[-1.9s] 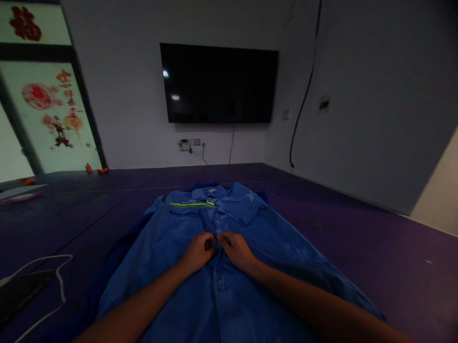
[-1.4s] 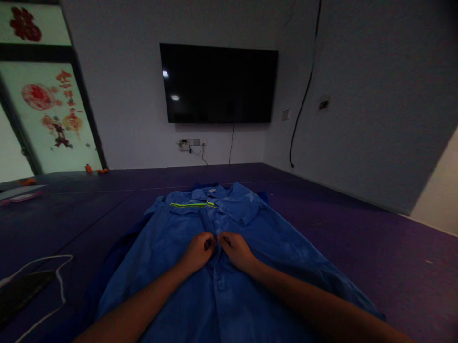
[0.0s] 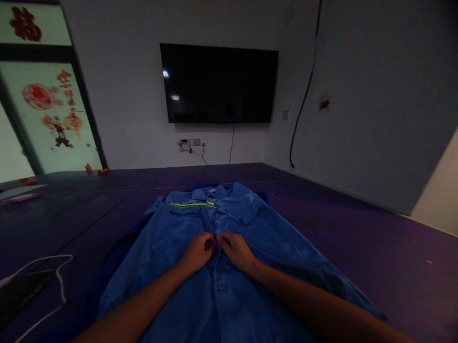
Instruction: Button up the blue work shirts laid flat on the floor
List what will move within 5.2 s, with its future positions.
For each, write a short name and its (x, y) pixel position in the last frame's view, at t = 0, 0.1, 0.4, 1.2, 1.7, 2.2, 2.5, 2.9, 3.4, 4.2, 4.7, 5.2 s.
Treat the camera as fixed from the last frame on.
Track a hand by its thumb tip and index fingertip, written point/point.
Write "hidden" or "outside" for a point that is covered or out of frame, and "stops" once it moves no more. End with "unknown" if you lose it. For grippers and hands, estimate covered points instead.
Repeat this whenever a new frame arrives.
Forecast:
left hand: (214, 247)/(216, 248) (214, 247)/(216, 248) (214, 247)/(216, 249) (214, 247)/(216, 249) (218, 246)/(214, 250) (223, 279)/(212, 287) (220, 289)/(216, 287) (217, 285)/(216, 287) (216, 281)/(214, 286) (219, 286)/(215, 286) (220, 281)/(215, 288) (216, 283)/(215, 287)
right hand: (219, 238)/(219, 247) (219, 238)/(219, 247) (218, 239)/(219, 247) (218, 239)/(219, 247) (221, 234)/(221, 245) (224, 258)/(226, 269) (222, 288)/(224, 285) (223, 299)/(224, 290) (221, 296)/(224, 292) (219, 291)/(223, 291) (223, 295)/(223, 292) (223, 292)/(223, 290)

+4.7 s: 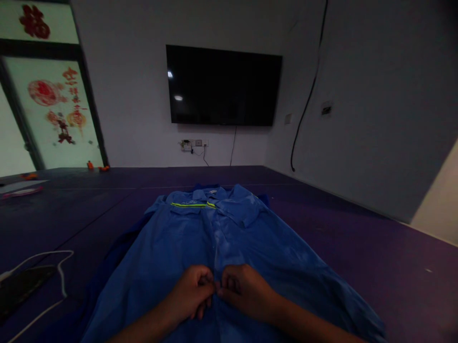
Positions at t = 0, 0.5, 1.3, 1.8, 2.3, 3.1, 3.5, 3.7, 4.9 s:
left hand: (219, 282)/(215, 289) (216, 284)/(214, 288) (222, 278)/(213, 287) (223, 281)/(210, 289) (217, 289)/(210, 294) (222, 283)/(212, 294) (223, 280)/(213, 294) (218, 283)/(214, 293) (214, 291)/(217, 288)
right hand: (222, 296)/(223, 293) (223, 293)/(222, 292) (224, 289)/(225, 290) (225, 291)/(225, 291) (222, 293)/(224, 292) (226, 292)/(225, 291) (226, 292)/(225, 291) (225, 292)/(225, 291) (228, 288)/(225, 292)

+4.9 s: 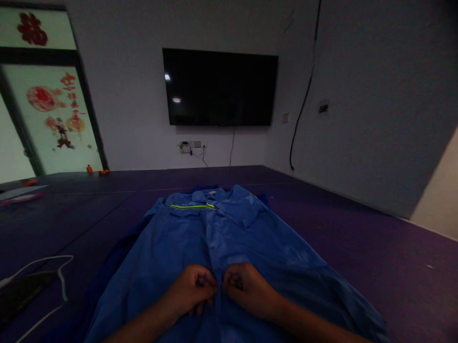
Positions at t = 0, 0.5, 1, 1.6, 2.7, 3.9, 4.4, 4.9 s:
left hand: (214, 293)/(217, 290) (214, 293)/(216, 293) (214, 295)/(216, 294) (223, 294)/(211, 293) (211, 291)/(214, 289) (220, 303)/(216, 294) (224, 302)/(217, 297) (221, 299)/(218, 297)

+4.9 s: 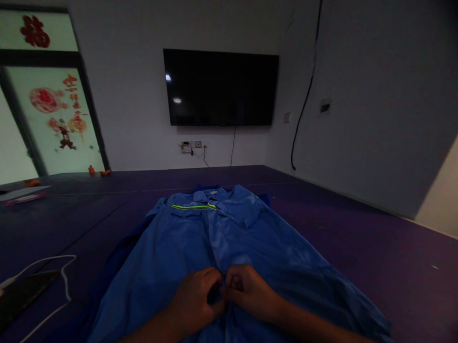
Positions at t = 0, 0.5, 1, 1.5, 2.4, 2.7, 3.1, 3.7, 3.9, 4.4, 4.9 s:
left hand: (223, 299)/(220, 297) (223, 302)/(220, 296) (222, 302)/(220, 299) (221, 301)/(225, 285) (220, 299)/(226, 284) (220, 299)/(226, 283) (217, 299)/(227, 283) (215, 295)/(226, 283) (216, 296)/(227, 284) (219, 293)/(225, 287) (219, 293)/(225, 289)
right hand: (224, 294)/(227, 294) (226, 289)/(226, 292) (225, 287)/(226, 290) (225, 286)/(227, 290) (225, 307)/(225, 292) (232, 308)/(226, 294) (234, 304)/(228, 294) (235, 303)/(228, 294) stops

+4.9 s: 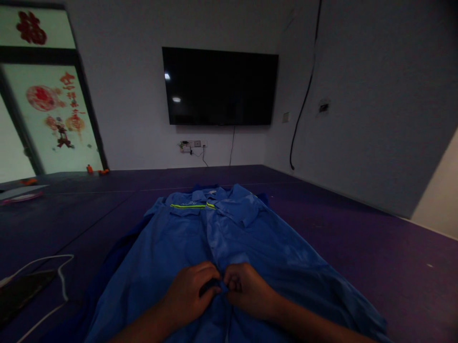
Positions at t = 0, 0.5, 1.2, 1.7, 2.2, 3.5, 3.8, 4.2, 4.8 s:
light blue work shirt with neon stripe: (220, 257) (221, 258) (220, 259) (220, 259) (221, 266) (221, 272) stops
left hand: (216, 292)/(223, 288) (214, 293)/(222, 286) (211, 284)/(216, 287) (211, 287)/(217, 288) (214, 296)/(216, 291) (219, 301)/(213, 296) (220, 302)/(213, 297) (221, 301)/(213, 297) (214, 296)/(215, 299)
right hand: (235, 301)/(226, 293) (233, 301)/(225, 292) (231, 306)/(225, 298) (229, 297)/(224, 291) (229, 296)/(225, 290) (227, 295)/(227, 295) (227, 296)/(226, 295) (227, 304)/(224, 294) (231, 305)/(224, 296)

